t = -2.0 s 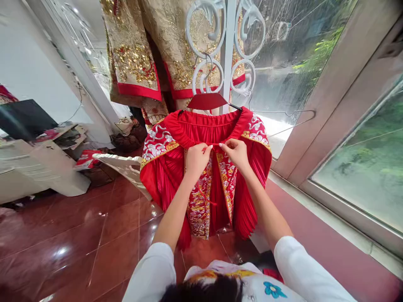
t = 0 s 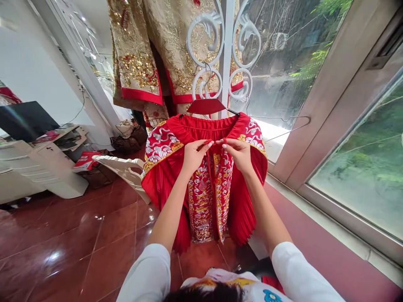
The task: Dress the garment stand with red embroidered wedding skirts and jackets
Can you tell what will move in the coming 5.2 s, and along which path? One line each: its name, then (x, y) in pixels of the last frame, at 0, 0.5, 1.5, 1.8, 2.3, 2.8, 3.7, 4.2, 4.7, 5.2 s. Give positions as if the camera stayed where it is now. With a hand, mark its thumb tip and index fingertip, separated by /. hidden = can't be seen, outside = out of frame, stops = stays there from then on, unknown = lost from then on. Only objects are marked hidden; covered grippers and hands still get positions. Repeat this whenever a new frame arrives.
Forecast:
red pleated embroidered skirt: (207, 185) (207, 183) (209, 183) (208, 181) (207, 179) (207, 179) (206, 178) (206, 182) (207, 183) (212, 176)
left hand: (212, 142)/(214, 143) (215, 143)/(216, 148) (215, 146)/(213, 144) (211, 142)/(215, 140) (212, 144)/(214, 144) (206, 148)/(205, 147) (201, 148)/(201, 150) (189, 141)/(192, 133) (173, 124)/(180, 123) (173, 120)/(171, 128)
right hand: (223, 145)/(221, 141) (215, 143)/(211, 140) (219, 146)/(212, 144) (217, 148)/(211, 143) (218, 146)/(212, 145) (224, 146)/(224, 147) (230, 141)/(239, 148) (235, 137)/(236, 143) (242, 120)/(238, 114) (247, 108)/(248, 116)

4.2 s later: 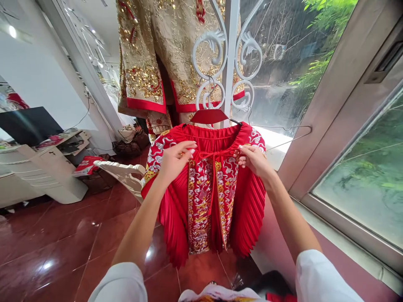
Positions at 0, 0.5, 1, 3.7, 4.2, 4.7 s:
red pleated embroidered skirt: (209, 193) (209, 193) (215, 187) (182, 192) stops
red embroidered wedding jacket: hidden hidden hidden (164, 273) (157, 201) (152, 143)
left hand: (192, 150)/(195, 142) (177, 133)/(183, 132) (176, 129)/(174, 137) unknown
right hand: (238, 146)/(238, 153) (244, 129)/(240, 123) (249, 118)/(250, 125) (205, 248)/(193, 254) unknown

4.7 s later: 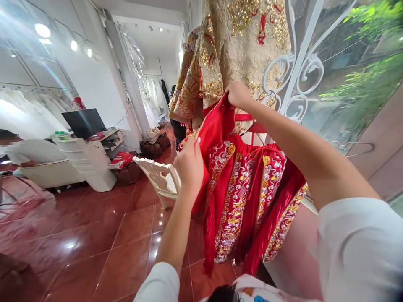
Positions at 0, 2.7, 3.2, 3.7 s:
red pleated embroidered skirt: (249, 200) (275, 190) (270, 186) hidden
red embroidered wedding jacket: (211, 147) hidden (218, 175) (224, 179)
right hand: (226, 94)/(225, 95) (276, 139)/(268, 142) (278, 143)/(266, 144) unknown

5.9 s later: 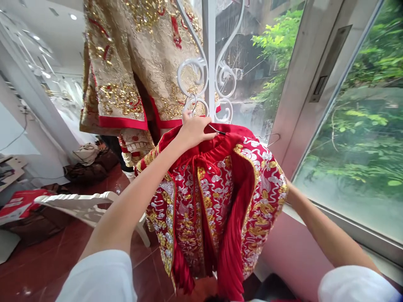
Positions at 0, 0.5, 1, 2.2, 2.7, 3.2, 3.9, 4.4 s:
red pleated embroidered skirt: (211, 210) (211, 210) (217, 216) hidden hidden (207, 232) (208, 282) (208, 282)
red embroidered wedding jacket: (255, 193) (252, 192) (255, 195) (178, 188) (185, 188) (186, 188) (201, 197) (201, 201)
left hand: (218, 132)/(211, 129) (257, 153)/(249, 140) (257, 162)/(246, 149) unknown

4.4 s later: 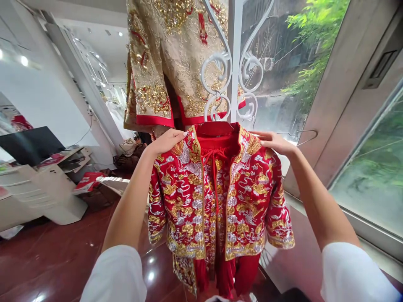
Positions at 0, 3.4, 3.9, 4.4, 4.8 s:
red embroidered wedding jacket: (217, 193) (214, 190) (211, 190) (216, 186) (215, 180)
left hand: (189, 134)/(179, 142) (161, 159)/(157, 161) (162, 157)/(164, 159) (174, 174)/(159, 166) (214, 244)/(211, 248)
right hand: (256, 143)/(248, 141) (201, 146)/(212, 152) (204, 151)/(201, 151) (219, 175)/(219, 163) (243, 226)/(245, 221)

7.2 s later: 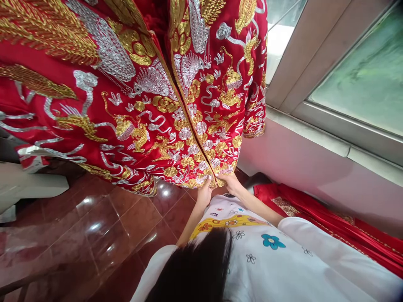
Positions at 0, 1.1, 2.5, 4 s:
red embroidered wedding jacket: (170, 101) (170, 104) (169, 108) (165, 114)
left hand: (211, 177)/(209, 171) (211, 179)/(206, 173) (212, 177)/(208, 171) (201, 146)/(203, 152)
right hand: (216, 176)/(218, 167) (213, 175)/(215, 168) (201, 163)/(206, 166) (158, 36)/(160, 38)

